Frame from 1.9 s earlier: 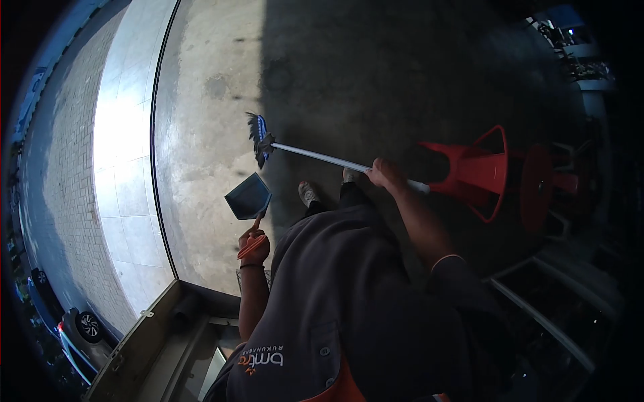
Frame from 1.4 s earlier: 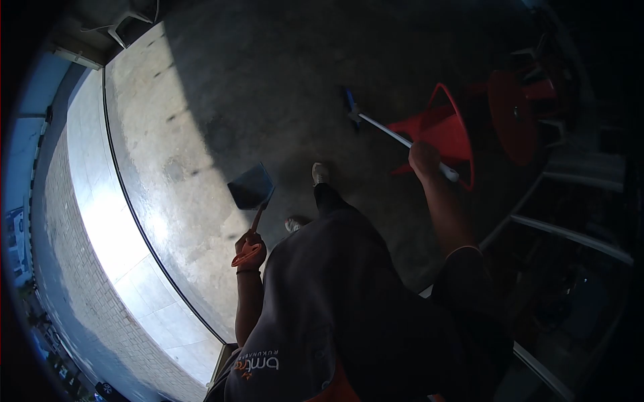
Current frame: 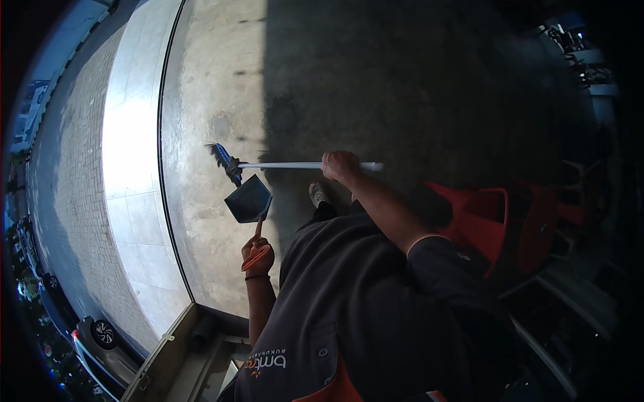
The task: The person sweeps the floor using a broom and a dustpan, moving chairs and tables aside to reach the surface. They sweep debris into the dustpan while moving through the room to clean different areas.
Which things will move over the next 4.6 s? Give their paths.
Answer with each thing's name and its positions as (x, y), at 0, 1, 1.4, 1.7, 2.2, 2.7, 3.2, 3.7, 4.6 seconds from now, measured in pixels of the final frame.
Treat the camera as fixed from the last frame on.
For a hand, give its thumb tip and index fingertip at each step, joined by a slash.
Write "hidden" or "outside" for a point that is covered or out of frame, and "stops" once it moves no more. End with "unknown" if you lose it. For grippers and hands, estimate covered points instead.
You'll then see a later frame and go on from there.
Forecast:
blue broom with white handle: (287, 165) (522, 148) (466, 110) (449, 92) (532, 135) (539, 161) (524, 135) (454, 89) (547, 133)
blue dustpan with orange handle: (252, 204) (423, 102) (399, 120) (361, 148) (430, 108) (493, 95) (473, 105) (416, 123) (486, 77)
left hand: (253, 235)/(259, 234) (395, 129)/(396, 134) (376, 144)/(379, 147) (341, 157)/(343, 160) (415, 113)/(415, 118) (480, 99)/(484, 102) (460, 109)/(463, 113) (410, 145)/(414, 146) (483, 95)/(481, 98)
right hand: (328, 164)/(331, 164) (525, 160)/(525, 162) (479, 123)/(480, 128) (474, 112)/(477, 117) (540, 156)/(540, 159) (534, 170)/(531, 172) (520, 156)/(518, 156) (467, 112)/(467, 115) (548, 150)/(547, 152)

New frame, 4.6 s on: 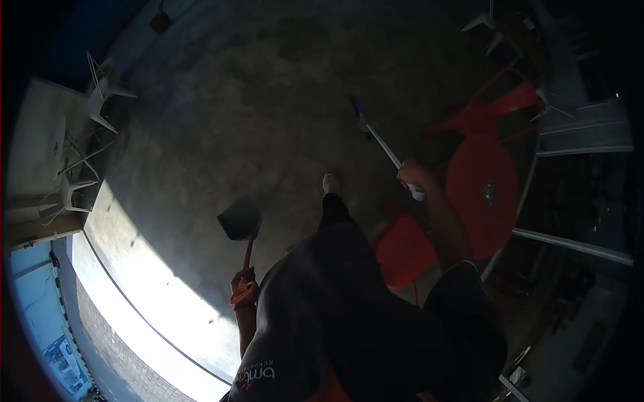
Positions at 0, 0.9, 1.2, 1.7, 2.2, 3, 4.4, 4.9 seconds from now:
blue broom with white handle: (383, 147) (353, 116) (276, 190) (217, 241) (368, 112) (406, 62) (270, 105) (374, 23)
blue dustpan with orange handle: (241, 223) (279, 185) (252, 242) (256, 280) (269, 188) (302, 110) (237, 192) (263, 72)
left hand: (249, 272)/(252, 271) (271, 243)/(281, 240) (264, 283)/(271, 280) (277, 300)/(276, 296) (277, 229)/(282, 233) (296, 157)/(303, 159) (247, 206)/(251, 201) (271, 101)/(272, 109)
right hand: (400, 176)/(402, 179) (360, 151)/(364, 152) (305, 216)/(309, 217) (249, 234)/(251, 234) (398, 135)/(400, 137) (408, 83)/(411, 87) (309, 101)/(310, 105) (386, 35)/(389, 39)

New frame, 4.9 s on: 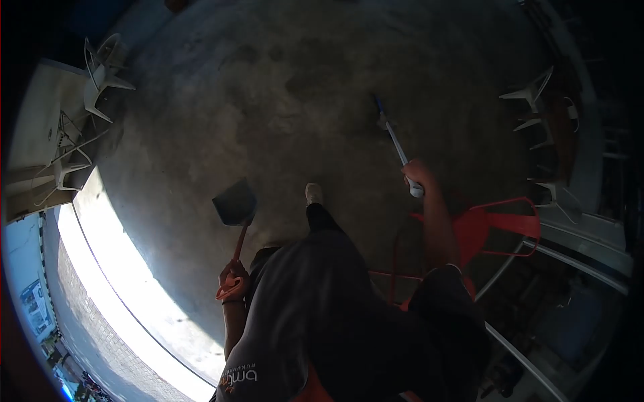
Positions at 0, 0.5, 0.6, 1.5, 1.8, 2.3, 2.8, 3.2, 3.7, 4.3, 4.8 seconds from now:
blue broom with white handle: (396, 144) (370, 123) (341, 132) (152, 223) (200, 181) (369, 70) (351, 60) (230, 115) (119, 194) (200, 91) (331, 18)
blue dustpan with orange handle: (238, 207) (237, 197) (228, 213) (179, 267) (190, 238) (214, 140) (219, 121) (175, 181) (151, 227) (169, 165) (192, 75)
left hand: (239, 263)/(240, 267) (229, 259)/(232, 259) (223, 265)/(226, 266) (195, 290)/(196, 291) (191, 259)/(191, 261) (203, 186)/(204, 189) (199, 176)/(203, 175) (177, 216)/(178, 217) (167, 247)/(168, 247) (169, 188)/(170, 189) (171, 130)/(179, 129)
right hand: (402, 170)/(404, 177) (361, 151)/(365, 152) (331, 162)/(335, 166) (169, 216)/(171, 214) (239, 182)/(242, 183) (376, 93)/(381, 95) (337, 85)/(337, 88) (235, 151)/(240, 151) (132, 184)/(133, 186) (225, 95)/(230, 97) (330, 34)/(333, 38)

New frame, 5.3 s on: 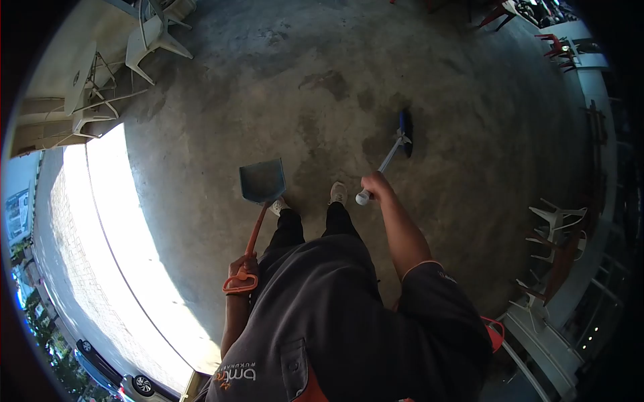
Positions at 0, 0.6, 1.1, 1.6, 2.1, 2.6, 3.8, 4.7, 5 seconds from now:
blue broom with white handle: (389, 157) (162, 217) (201, 200) (428, 106) (431, 80) (243, 101) (343, 24) (360, 26) (248, 36)
blue dustpan with orange handle: (263, 186) (183, 257) (198, 229) (268, 121) (295, 78) (187, 138) (218, 88) (199, 65) (164, 98)
left hand: (247, 253)/(253, 254) (206, 283)/(208, 285) (207, 253)/(211, 245) (261, 176)/(262, 179) (262, 147)/(266, 146) (188, 180)/(189, 183) (194, 125)/(195, 124) (182, 100)/(183, 100) (158, 128)/(161, 124)
right hand: (364, 184)/(365, 187) (176, 234)/(178, 234) (245, 207)/(251, 210) (424, 132)/(434, 143) (408, 92)/(409, 95) (238, 141)/(245, 140) (357, 52)/(361, 54) (363, 49)/(366, 51) (260, 53)/(263, 53)

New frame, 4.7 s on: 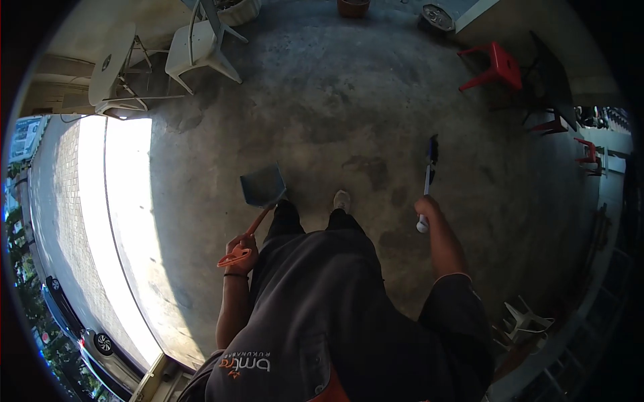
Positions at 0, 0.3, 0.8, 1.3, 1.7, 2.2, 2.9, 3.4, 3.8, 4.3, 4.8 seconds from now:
blue broom with white handle: (428, 181) (321, 168) (175, 170) (299, 129) (440, 104) (374, 88) (155, 136) (207, 91) (352, 21) (368, 17) (220, 70)
blue dustpan with orange handle: (264, 190) (216, 200) (178, 213) (210, 175) (260, 92) (233, 88) (149, 177) (179, 135) (224, 48) (232, 34) (170, 124)
left hand: (243, 233)/(245, 235) (210, 237)/(215, 235) (190, 241)/(192, 242) (208, 191)/(207, 195) (230, 138)/(232, 138) (217, 141)/(219, 141) (161, 189)/(162, 189) (176, 149)/(174, 150) (202, 84)/(203, 84) (209, 71)/(214, 69) (170, 150)/(173, 151)
right hand: (419, 212)/(420, 213) (330, 208)/(333, 207) (191, 173)/(194, 174) (327, 167)/(328, 168) (440, 127)/(440, 133) (365, 120)/(367, 121) (169, 134)/(171, 137) (225, 102)/(227, 105) (360, 36)/(364, 42) (361, 33)/(364, 36) (233, 88)/(236, 89)

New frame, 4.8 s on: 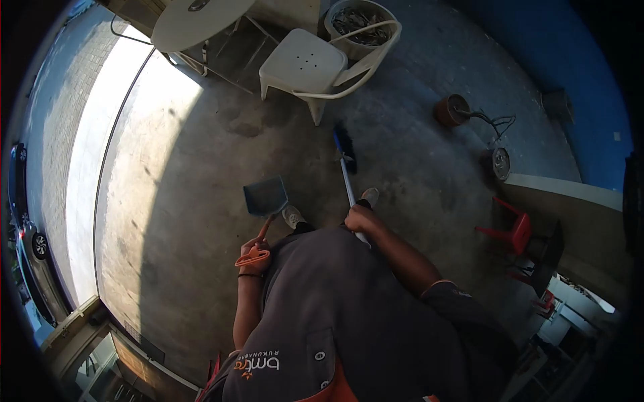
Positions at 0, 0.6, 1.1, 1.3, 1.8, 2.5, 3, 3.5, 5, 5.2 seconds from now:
blue broom with white handle: (348, 185) (243, 172) (207, 143) (173, 141) (134, 143) (229, 221) (178, 152) (121, 102) (119, 168) (105, 153)
blue dustpan with orange handle: (266, 201) (193, 239) (171, 221) (160, 221) (162, 243) (289, 227) (272, 201) (209, 210) (186, 238) (167, 239)
left hand: (259, 237)/(262, 239) (203, 257)/(206, 248) (181, 252)/(182, 252) (172, 247)/(173, 246) (192, 255)/(190, 251) (300, 215)/(297, 210) (285, 196)/(283, 185) (241, 190)/(237, 186) (197, 242)/(198, 231) (185, 245)/(183, 238)
right hand: (355, 225)/(354, 223) (272, 201)/(276, 200) (215, 165)/(218, 168) (179, 148)/(181, 149) (155, 134)/(159, 134) (222, 186)/(223, 171) (161, 121)/(161, 113) (117, 87)/(116, 83) (112, 146)/(114, 142) (103, 136)/(106, 132)

